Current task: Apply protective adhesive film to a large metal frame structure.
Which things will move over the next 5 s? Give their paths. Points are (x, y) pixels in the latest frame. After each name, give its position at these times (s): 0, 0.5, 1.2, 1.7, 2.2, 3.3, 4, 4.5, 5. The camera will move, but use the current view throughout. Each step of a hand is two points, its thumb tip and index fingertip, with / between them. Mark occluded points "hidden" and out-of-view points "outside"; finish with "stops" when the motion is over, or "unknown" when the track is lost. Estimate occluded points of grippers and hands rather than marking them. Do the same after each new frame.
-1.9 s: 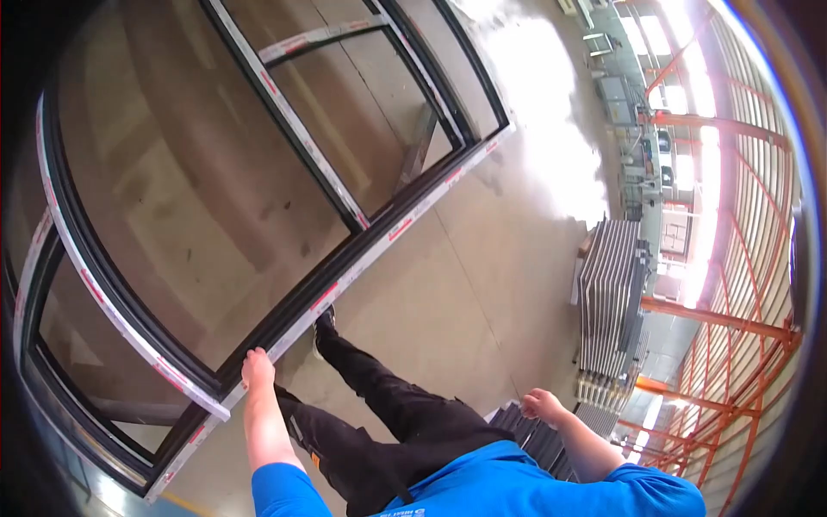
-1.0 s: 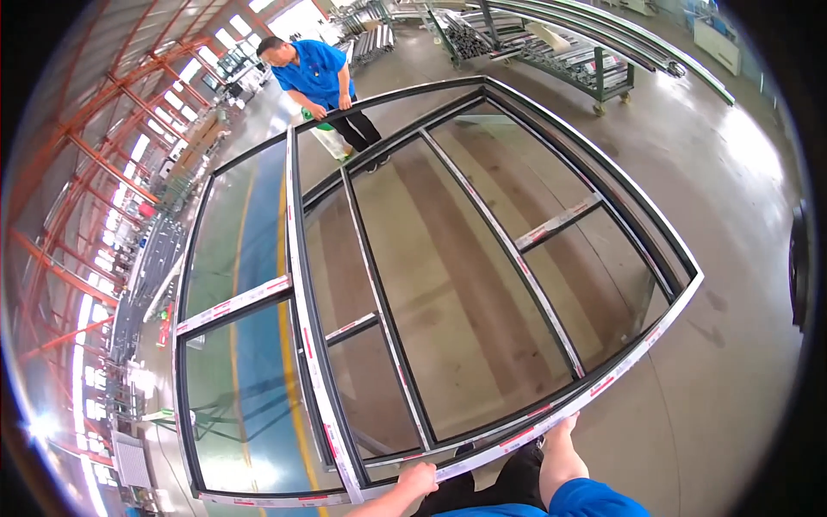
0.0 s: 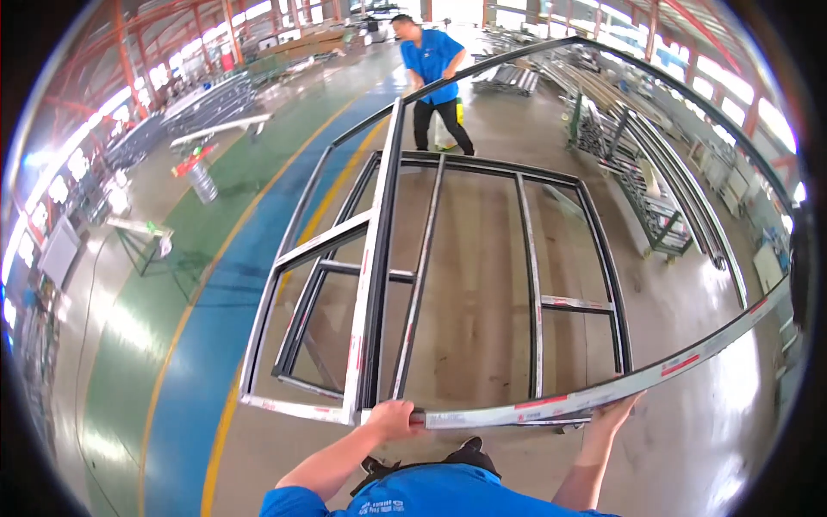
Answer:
large black metal window frame: (472, 226) (330, 213) (202, 197) (190, 214) (151, 235) (115, 218) (117, 208) (116, 203) (121, 202)
left hand: (426, 433)/(405, 416) (321, 391)/(308, 380) (203, 329)/(203, 322) (134, 299)/(150, 288) (88, 273)/(101, 264) (92, 282)/(98, 283) (102, 272)/(107, 273) (96, 261)/(101, 262) (104, 266)/(110, 267)
right hand: (644, 387)/(628, 376) (511, 334)/(530, 294) (97, 172)/(111, 143) (150, 214)/(174, 205) (212, 316)/(208, 322) (147, 285)/(156, 299) (134, 255)/(141, 266) (129, 245)/(134, 257) (138, 252)/(141, 261)

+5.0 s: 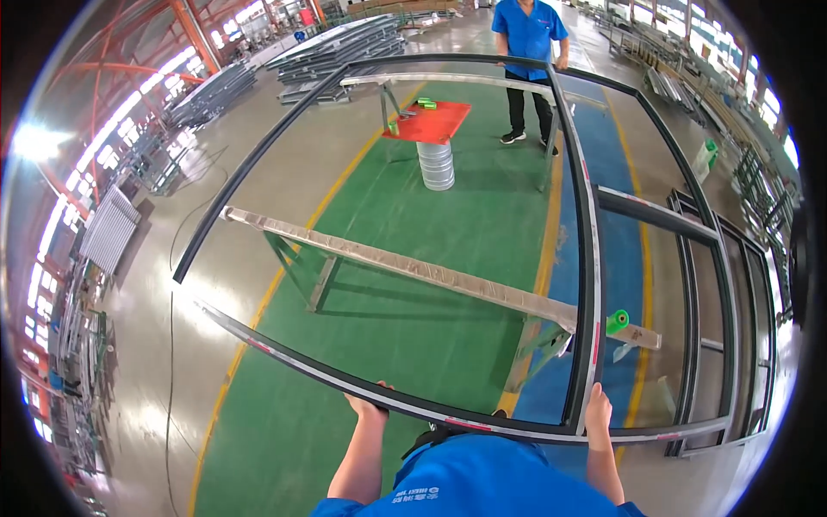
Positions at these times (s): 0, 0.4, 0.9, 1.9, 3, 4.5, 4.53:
large black metal window frame: (485, 226) (468, 230) (477, 228) (389, 184) stops
roll of grey protective film: (226, 212) (226, 212) (226, 212) (226, 212) (226, 212) (247, 225) (247, 226)
left hand: (343, 384)/(363, 381) (341, 372)/(359, 369) (343, 371)/(363, 368) (355, 461)/(362, 470) (249, 468)/(257, 469) (172, 325)/(173, 328) (173, 319)/(174, 323)
right hand: (597, 385)/(590, 396) (589, 384)/(582, 394) (578, 388)/(573, 400) (505, 346)/(511, 347) (200, 323)/(205, 323) (251, 222)/(260, 226) (252, 224)/(261, 228)

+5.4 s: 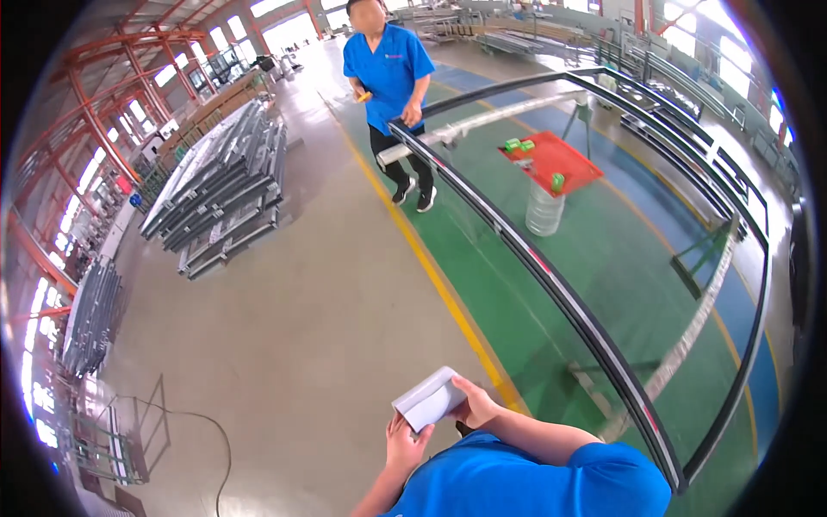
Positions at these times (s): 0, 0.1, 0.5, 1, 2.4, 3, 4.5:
roll of grey protective film: (429, 398) (411, 374) (371, 323) (385, 221) (395, 202) (365, 156) (385, 142)
light blue utility knife: (527, 171) (527, 171) (527, 171) (527, 171) (511, 148) (421, 151) (411, 131)
left hand: (430, 427)/(419, 415) (411, 401)/(403, 392) (363, 324)/(362, 328) (380, 222)/(375, 230) (389, 195)/(385, 202) (350, 162)/(357, 164) (377, 154)/(376, 156)
right hand: (454, 375)/(441, 379) (436, 352)/(426, 361) (430, 260)/(427, 268) (492, 187)/(491, 194) (509, 151)/(512, 152) (410, 156)/(414, 158) (402, 136)/(401, 137)

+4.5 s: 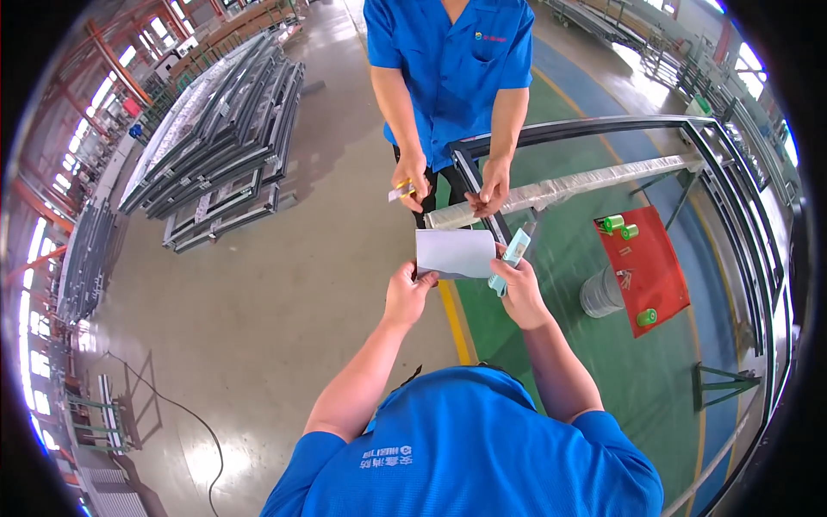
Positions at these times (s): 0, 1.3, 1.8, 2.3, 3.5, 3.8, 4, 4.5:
roll of grey protective film: (455, 253) (431, 245) (418, 236) (418, 224) (419, 238) (447, 279) (451, 333) (458, 462)
light blue utility knife: (512, 256) (489, 256) (472, 254) (477, 241) (473, 240) (499, 288) (503, 340) (501, 461)
left hand: (435, 272)/(431, 268) (410, 254)/(405, 248) (395, 241)/(389, 231) (396, 231)/(393, 227) (392, 236)/(392, 239) (432, 285)/(424, 281) (436, 341)/(431, 340) (442, 473)/(442, 462)
right hand: (493, 262)/(486, 247) (467, 264)/(465, 243) (450, 258)/(451, 237) (457, 247)/(460, 223) (448, 252)/(450, 248) (477, 294)/(477, 287) (477, 348)/(480, 343) (479, 465)/(485, 449)

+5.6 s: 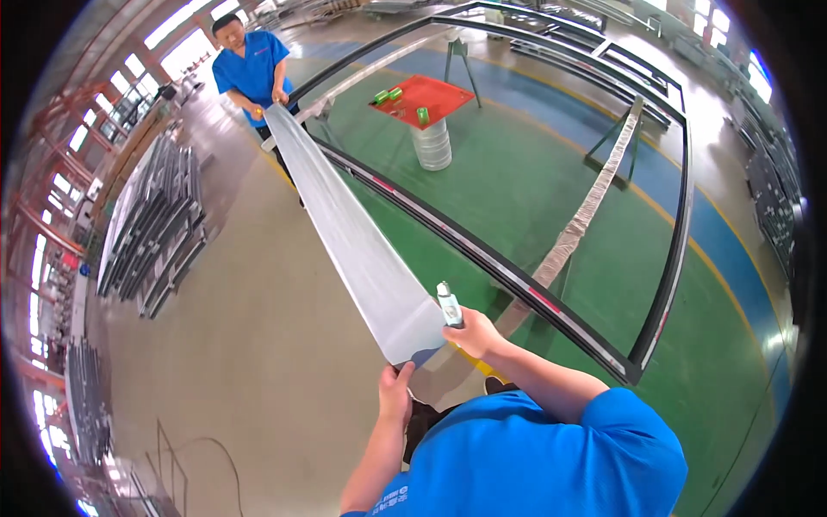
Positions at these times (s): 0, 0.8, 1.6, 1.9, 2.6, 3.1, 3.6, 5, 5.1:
roll of grey protective film: (416, 337) (602, 407) (673, 391) (672, 381) (654, 370) (649, 371) (633, 376) stops
light blue utility knife: (450, 309) (638, 372) (691, 360) (693, 350) (677, 345) (670, 348) (650, 333) (638, 361) (637, 361)
left hand: (408, 363)/(406, 362) (600, 433)/(592, 425) (670, 409)/(667, 415) (665, 396)/(665, 401) (643, 382)/(643, 377) (642, 386)/(640, 379) (628, 384)/(623, 385) stops
right hand: (445, 330)/(451, 325) (630, 391)/(628, 385) (690, 376)/(688, 374) (690, 366)/(683, 363) (674, 358)/(667, 355) (668, 360)/(663, 358) (647, 349)/(644, 348) (648, 357)/(641, 351) (646, 359)/(639, 353)

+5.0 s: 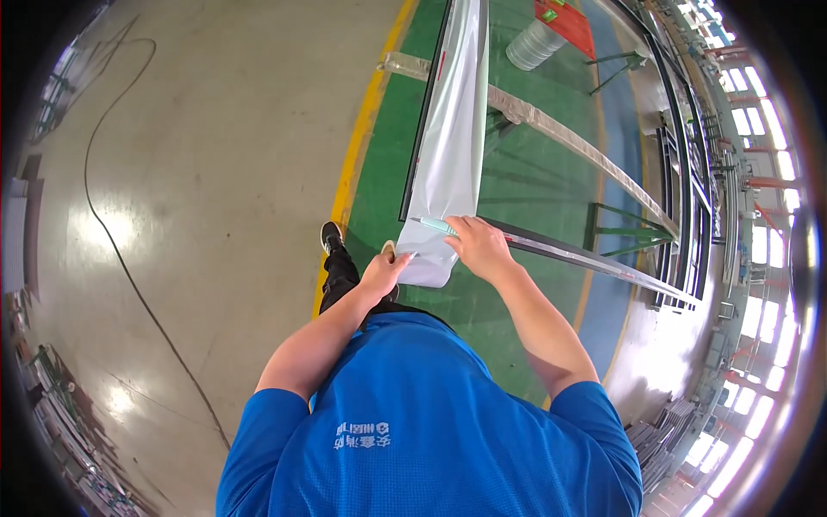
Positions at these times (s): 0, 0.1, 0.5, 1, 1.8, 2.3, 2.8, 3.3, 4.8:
roll of grey protective film: (420, 265) (419, 265) (419, 265) (416, 265) (373, 244) (376, 248) (317, 174) (362, 81) (372, 197)
light blue utility knife: (439, 226) (438, 223) (438, 223) (543, 250) (436, 211) (461, 227) (494, 217) (510, 237) (532, 230)
left hand: (407, 255)/(401, 266) (407, 255)/(400, 267) (407, 257)/(399, 268) (403, 256)/(399, 266) (373, 238)/(354, 244) (365, 246)/(349, 251) (296, 165)/(297, 169) (338, 63)/(341, 73) (414, 225)/(386, 211)
right hand: (450, 239)/(453, 223) (447, 236)/(448, 220) (450, 236)/(450, 220) (543, 262)/(548, 247) (438, 220)/(440, 212) (472, 241)/(474, 228) (492, 227)/(492, 226) (502, 246)/(513, 239) (537, 241)/(536, 232)

